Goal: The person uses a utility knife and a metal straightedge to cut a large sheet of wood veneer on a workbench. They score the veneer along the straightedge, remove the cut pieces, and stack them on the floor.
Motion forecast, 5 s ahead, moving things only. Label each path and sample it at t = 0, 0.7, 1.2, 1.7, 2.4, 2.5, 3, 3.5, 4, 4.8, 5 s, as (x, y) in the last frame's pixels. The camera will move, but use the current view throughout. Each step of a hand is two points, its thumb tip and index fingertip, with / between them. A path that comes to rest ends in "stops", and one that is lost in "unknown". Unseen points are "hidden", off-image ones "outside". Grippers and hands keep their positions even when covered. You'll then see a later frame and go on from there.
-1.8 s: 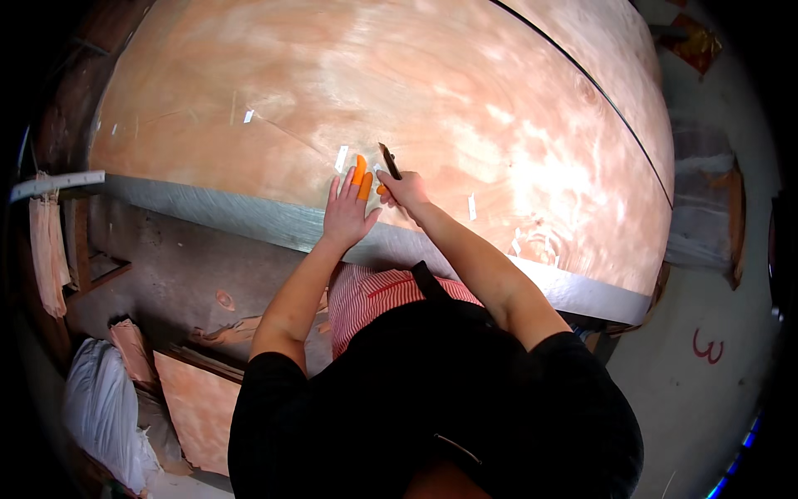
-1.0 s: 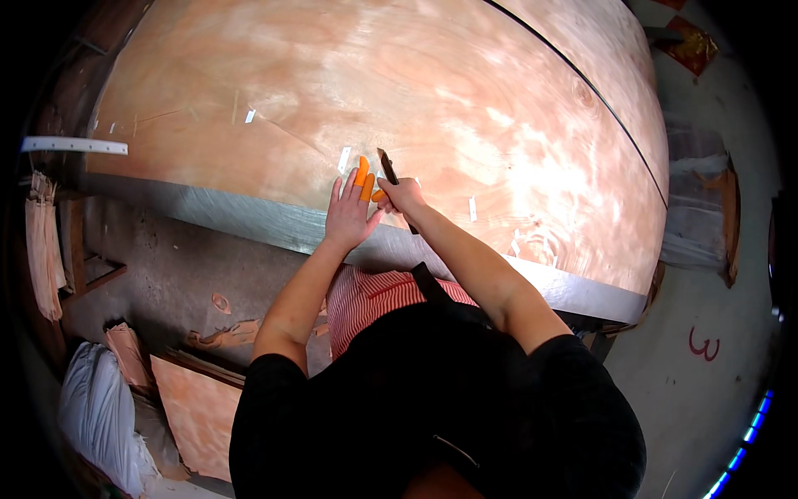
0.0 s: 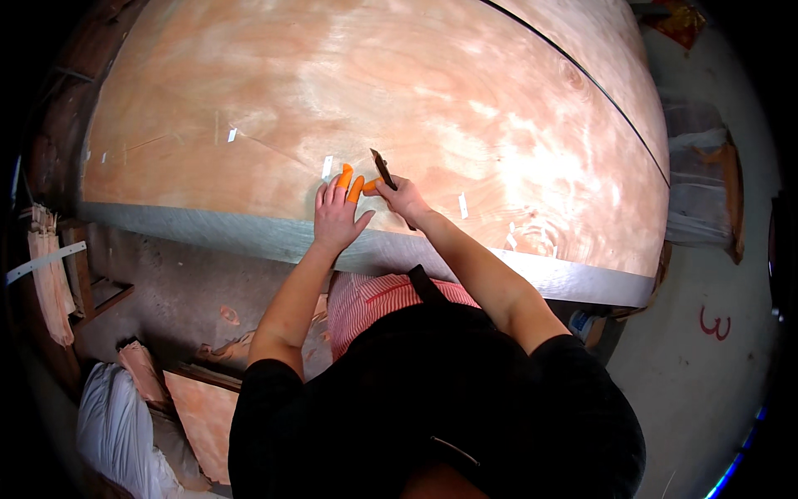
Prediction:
black utility knife: (385, 173) (456, 212) (476, 227) (477, 244) (472, 250) (470, 250) (465, 249) (451, 280) (425, 314) (211, 120) hidden
left hand: (370, 212)/(360, 180) (405, 167)/(393, 132) (357, 151)/(344, 126) (345, 227)/(327, 198) (345, 217)/(339, 186) (344, 217)/(337, 186) (309, 180)/(289, 155) (316, 202)/(306, 169) (337, 220)/(328, 183) (52, 194)/(67, 165) unknown
right hand: (378, 182)/(372, 188) (446, 220)/(438, 230) (469, 231)/(463, 233) (470, 249)/(465, 253) (465, 256)/(460, 259) (463, 259)/(459, 264) (459, 256)/(454, 258) (444, 285)/(438, 286) (418, 317)/(414, 316) (184, 151)/(185, 116) unknown

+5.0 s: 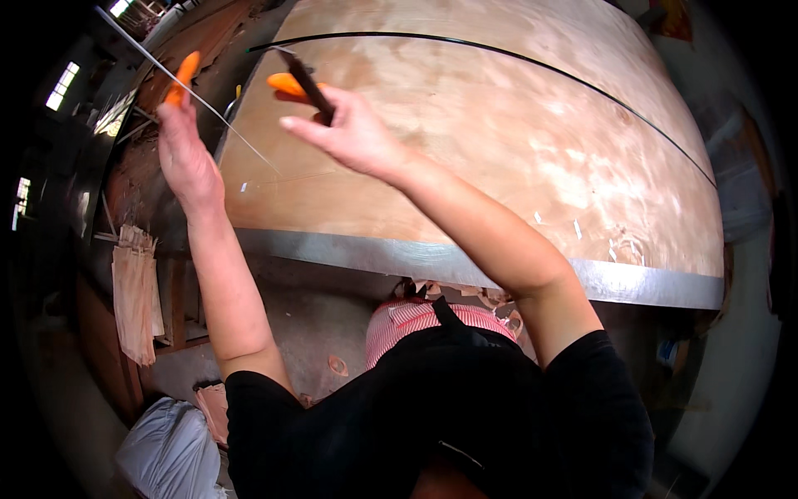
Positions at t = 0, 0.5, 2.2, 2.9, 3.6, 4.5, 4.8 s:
black utility knife: (309, 87) (396, 126) (580, 295) (509, 234) (537, 264) (451, 198) (484, 245)
white perforated tape strip: (231, 128) (356, 159) (566, 286) (496, 237) (526, 255) (444, 199) (471, 248)
left hand: (158, 111)/(175, 81) (237, 90)/(294, 53) (330, 57)/(366, 47) (480, 254)/(487, 222) (482, 253)/(490, 230) (423, 206)/(432, 192) (415, 206)/(426, 190)
right hand: (286, 126)/(282, 94) (348, 173)/(331, 151) (569, 291)/(564, 305) (499, 238)/(495, 243) (528, 260)/(525, 271) (451, 208)/(453, 212) (471, 247)/(468, 251)

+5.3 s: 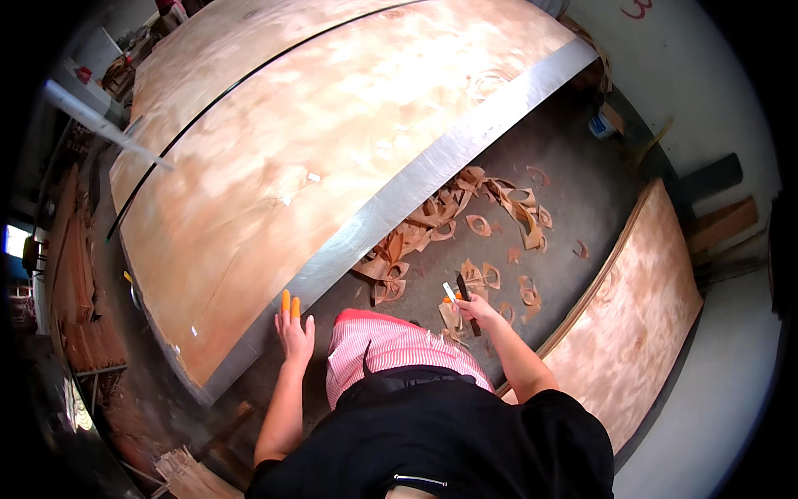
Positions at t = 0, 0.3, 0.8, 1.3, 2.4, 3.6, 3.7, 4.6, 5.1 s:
black utility knife: (466, 299) (409, 305) (250, 269) (257, 269) (261, 282) (278, 213) (293, 231) (356, 330) (421, 291)
white perforated tape strip: (450, 293) (390, 301) (240, 273) (254, 284) (249, 282) (269, 206) (279, 213) hidden hidden
left hand: (311, 319)/(295, 299) (246, 297)/(226, 286) (239, 305)/(218, 290) (253, 297)/(240, 274) (253, 310)/(246, 283) (265, 240)/(260, 217) (265, 248)/(260, 223) (274, 291)/(262, 265) (334, 247)/(323, 232)
right hand: (456, 300)/(454, 304) (396, 308)/(395, 311) (243, 273)/(245, 279) (249, 277)/(253, 283) (261, 288)/(267, 290) (272, 214)/(275, 228) (285, 230)/(289, 245) (346, 333)/(352, 331) (416, 293)/(420, 291)

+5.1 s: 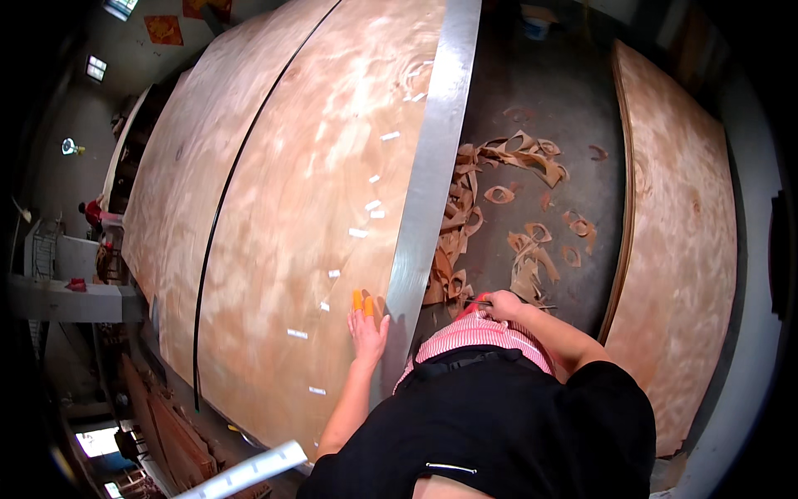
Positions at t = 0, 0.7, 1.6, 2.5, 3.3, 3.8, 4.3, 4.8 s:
black utility knife: (484, 304) (518, 196) (410, 42) (424, 40) (444, 45) (391, 66) (449, 63) (412, 87)
large wood veneer sheet: (287, 175) (287, 175) (287, 175) (327, 173) (320, 213) (305, 201) (301, 199) (339, 171)
left hand: (387, 319)/(370, 311) (365, 193)/(338, 188) (366, 182)/(341, 195) (376, 169)/(351, 193) (418, 178)/(396, 199) (362, 203)/(337, 223) (413, 217)/(388, 235) (390, 235)/(364, 247)
right hand: (480, 310)/(483, 304) (518, 200)/(517, 199) (416, 39)/(404, 34) (429, 38)/(415, 34) (443, 45)/(435, 42) (394, 63)/(381, 60) (450, 64)/(438, 60) (416, 84)/(401, 80)

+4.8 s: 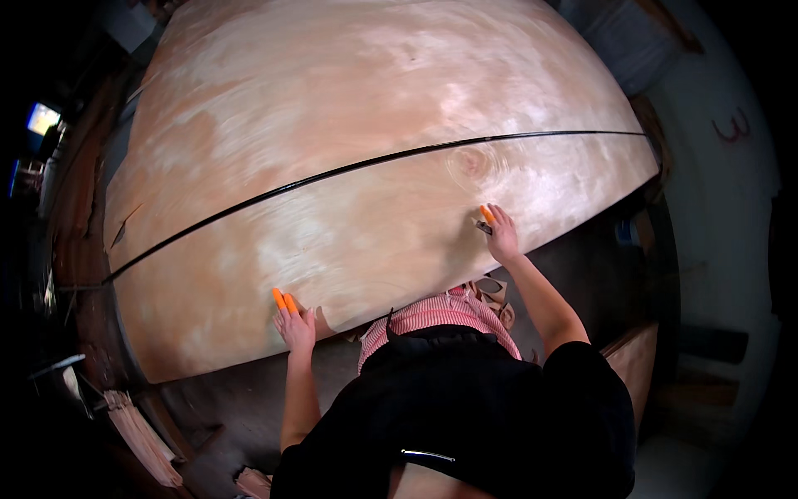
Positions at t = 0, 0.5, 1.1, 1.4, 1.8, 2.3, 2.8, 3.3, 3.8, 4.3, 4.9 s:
black utility knife: (484, 227) (486, 271) (480, 324) hidden hidden hidden hidden (229, 362) (43, 360) (64, 255) (148, 378)
large wood veneer sheet: (368, 168) (387, 153) (246, 190) stops
long black rod: (374, 161) (374, 161) (398, 147) (287, 76) stops
white perforated tape strip: hidden hidden hidden hidden hidden hidden hidden (51, 336) (44, 341) (75, 249) (164, 379)
left hand: (311, 311)/(286, 297) (287, 264)/(271, 245) (243, 203)/(242, 198) (280, 221)/(269, 205) (295, 315)/(272, 302) (303, 380)/(279, 374) (363, 451)/(357, 447) (311, 447)/(308, 442) (285, 462)/(287, 460) (282, 450)/(281, 447) (276, 463)/(278, 462)
right hand: (491, 229)/(488, 210) (488, 274)/(486, 254) (476, 330)/(473, 319) (478, 327)/(475, 320) (475, 315)/(473, 311) (445, 333)/(446, 327) (403, 360)/(401, 357) (216, 368)/(227, 358) unknown

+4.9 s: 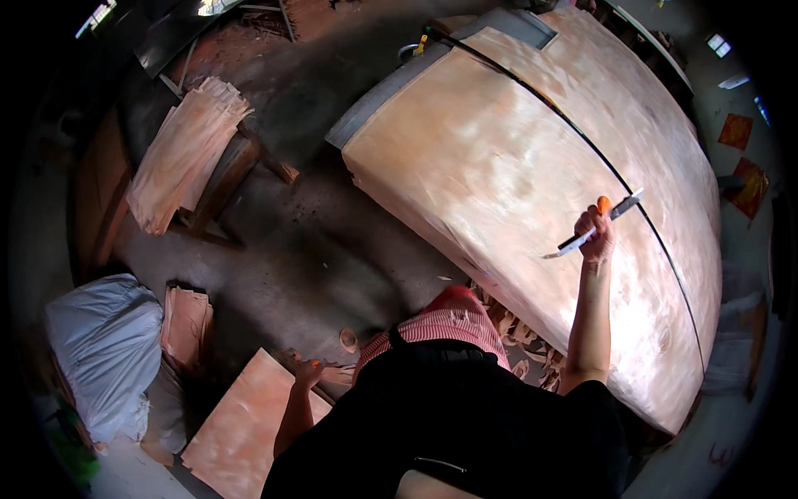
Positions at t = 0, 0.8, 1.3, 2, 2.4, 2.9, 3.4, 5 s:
black utility knife: (598, 222) (457, 125) (412, 142) (360, 129) (422, 104) (456, 95) (457, 112) (464, 99)
white perforated tape strip: (583, 237) (455, 157) (389, 152) (349, 140) (409, 112) (442, 101) (450, 115) (460, 105)
left hand: (324, 363)/(320, 362) (319, 171)/(324, 168) (416, 100)/(431, 87) (408, 100)/(429, 87) (428, 87)/(447, 81) (426, 88)/(450, 88) (426, 86)/(446, 88) (490, 74)/(498, 76)
right hand: (608, 211)/(600, 215) (451, 120)/(444, 128) (404, 137)/(401, 142) (362, 120)/(359, 122) (417, 95)/(413, 98) (447, 87)/(441, 87) (448, 105)/(442, 108) (466, 92)/(462, 92)

